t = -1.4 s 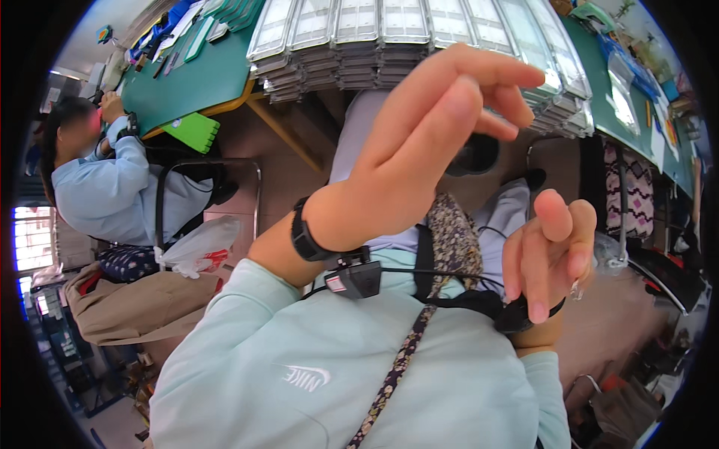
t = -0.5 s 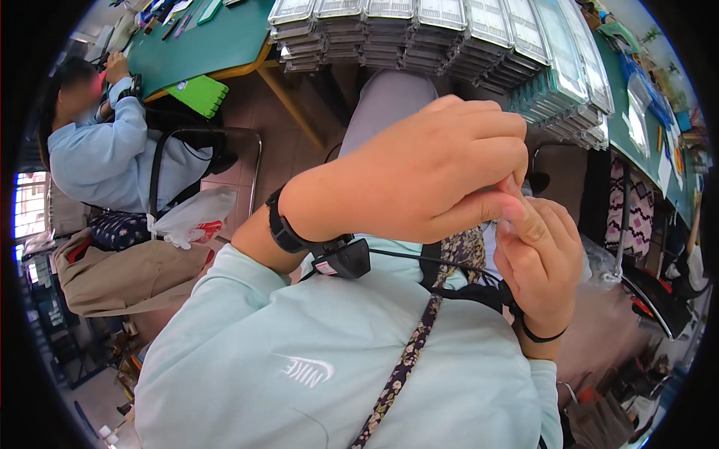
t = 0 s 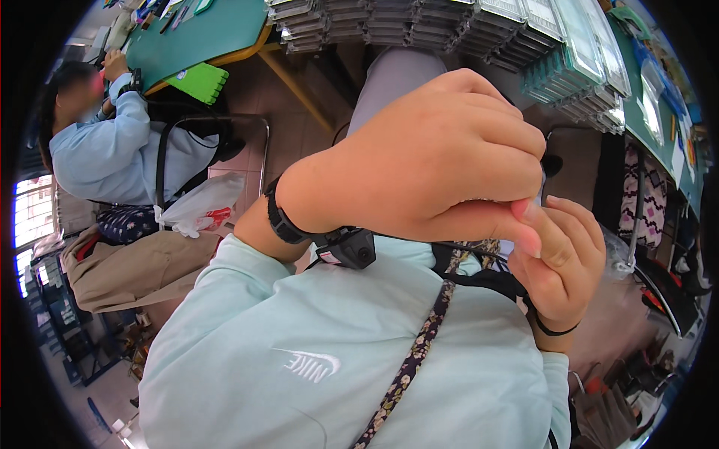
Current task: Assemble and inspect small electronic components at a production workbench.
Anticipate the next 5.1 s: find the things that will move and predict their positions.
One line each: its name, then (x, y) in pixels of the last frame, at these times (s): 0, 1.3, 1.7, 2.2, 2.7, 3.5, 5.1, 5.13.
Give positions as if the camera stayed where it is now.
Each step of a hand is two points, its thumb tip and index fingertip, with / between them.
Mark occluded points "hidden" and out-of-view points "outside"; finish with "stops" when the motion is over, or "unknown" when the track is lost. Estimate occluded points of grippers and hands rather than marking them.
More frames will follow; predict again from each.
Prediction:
small metal wire spring clip: hidden hidden hidden hidden (566, 303) (569, 301) (550, 292) (549, 292)
left hand: (511, 254)/(500, 200) (490, 228)/(501, 208) (493, 232)/(510, 213) (492, 242)/(511, 231) (545, 275)/(555, 252) (557, 278)/(559, 249) (563, 254)/(562, 253) (561, 253)/(559, 253)
right hand: (521, 231)/(544, 265) (528, 250)/(535, 261) (525, 261)/(543, 264) (530, 281)/(549, 281) (556, 309)/(587, 293) (557, 308)/(597, 298) (536, 292)/(574, 294) (536, 292)/(576, 294)

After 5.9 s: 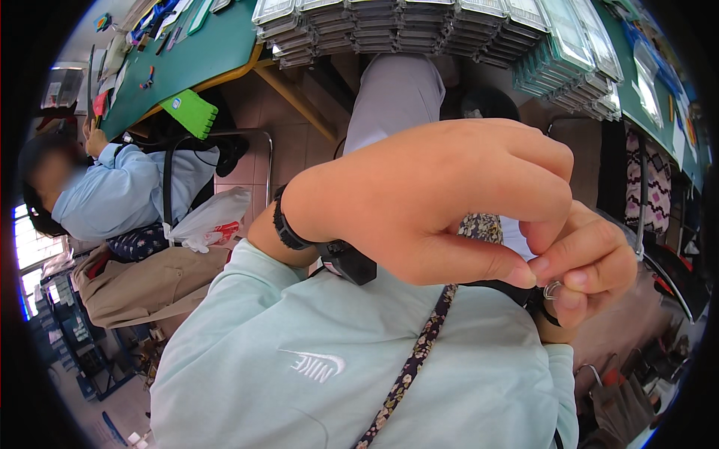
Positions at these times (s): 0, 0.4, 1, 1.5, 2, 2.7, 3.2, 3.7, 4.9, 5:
small metal wire spring clip: (552, 291) (564, 287) (571, 274) (546, 284) (536, 290) hidden hidden (542, 291) stops
left hand: (520, 276)/(522, 244) (535, 276)/(550, 251) (531, 264)/(552, 249) (521, 264)/(548, 243) (523, 274)/(550, 262) (528, 286)/(537, 250) (539, 277)/(539, 241) (527, 272)/(540, 244) (535, 281)/(543, 253) (536, 280)/(544, 246)
right hand: (547, 285)/(577, 287) (563, 280)/(587, 274) (578, 282)/(594, 260) (522, 302)/(568, 297) (514, 296)/(553, 306) (501, 260)/(526, 284) (515, 261)/(542, 287) (525, 258)/(550, 283) (526, 262)/(556, 286) (525, 261)/(557, 284)

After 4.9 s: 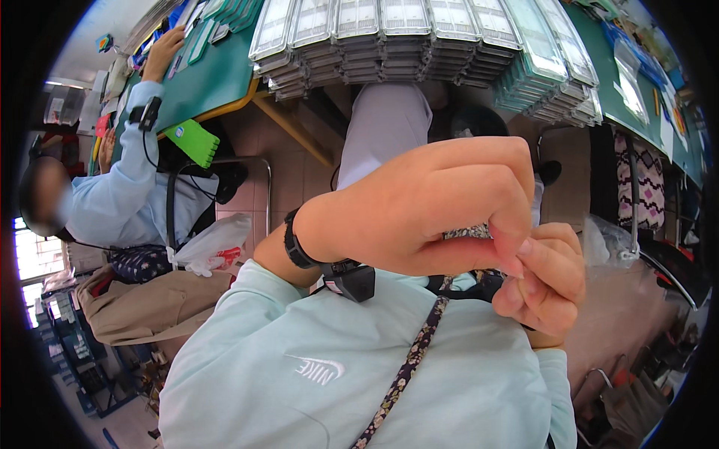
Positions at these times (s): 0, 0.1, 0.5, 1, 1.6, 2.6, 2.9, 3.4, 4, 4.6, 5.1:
small metal wire spring clip: (522, 290) (521, 289) (511, 252) (521, 240) (546, 232) (545, 251) (545, 250) (538, 247) (536, 266) (535, 270) (536, 257)
left hand: (509, 281)/(508, 252) (509, 279)/(507, 246) (501, 270)/(500, 246) (508, 261)/(519, 236) (533, 241)/(526, 223) (530, 253)/(526, 242) (529, 256)/(522, 250) (528, 248)/(519, 243) (516, 267)/(514, 262) (515, 272)/(509, 262) (517, 262)/(514, 255)
right hand: (503, 265)/(532, 285) (502, 265)/(532, 282) (513, 262)/(544, 281) (520, 231)/(539, 230) (549, 236)/(558, 216) (505, 288)/(554, 212) (503, 274)/(565, 224) (501, 269)/(550, 205) (493, 301)/(532, 229) (493, 298)/(532, 245) (494, 291)/(533, 236)

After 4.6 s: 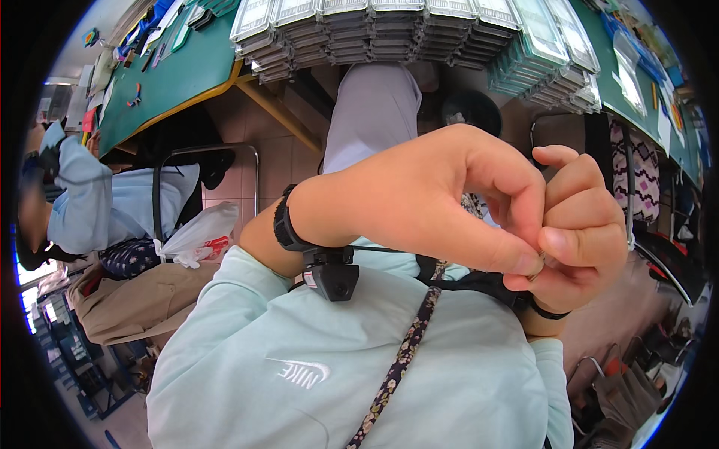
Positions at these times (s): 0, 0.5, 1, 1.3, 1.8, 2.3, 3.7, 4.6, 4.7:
small metal wire spring clip: (539, 267) (541, 253) (544, 255) (544, 247) (529, 218) (508, 154) (548, 207) (545, 213) (545, 212)
left hand: (518, 269)/(511, 256) (519, 257)/(515, 249) (525, 262)/(521, 250) (533, 253)/(532, 234) (511, 228)/(521, 223) (489, 158)/(504, 155) (535, 198)/(542, 194) (536, 208)/(540, 205) (535, 207)/(540, 205)
right hand: (492, 296)/(539, 240) (493, 288)/(539, 230) (493, 293)/(543, 231) (493, 282)/(548, 221) (519, 280)/(587, 184) (607, 210)/(577, 98) (605, 201)/(591, 145) (584, 206)/(582, 136) (585, 206)/(582, 137)

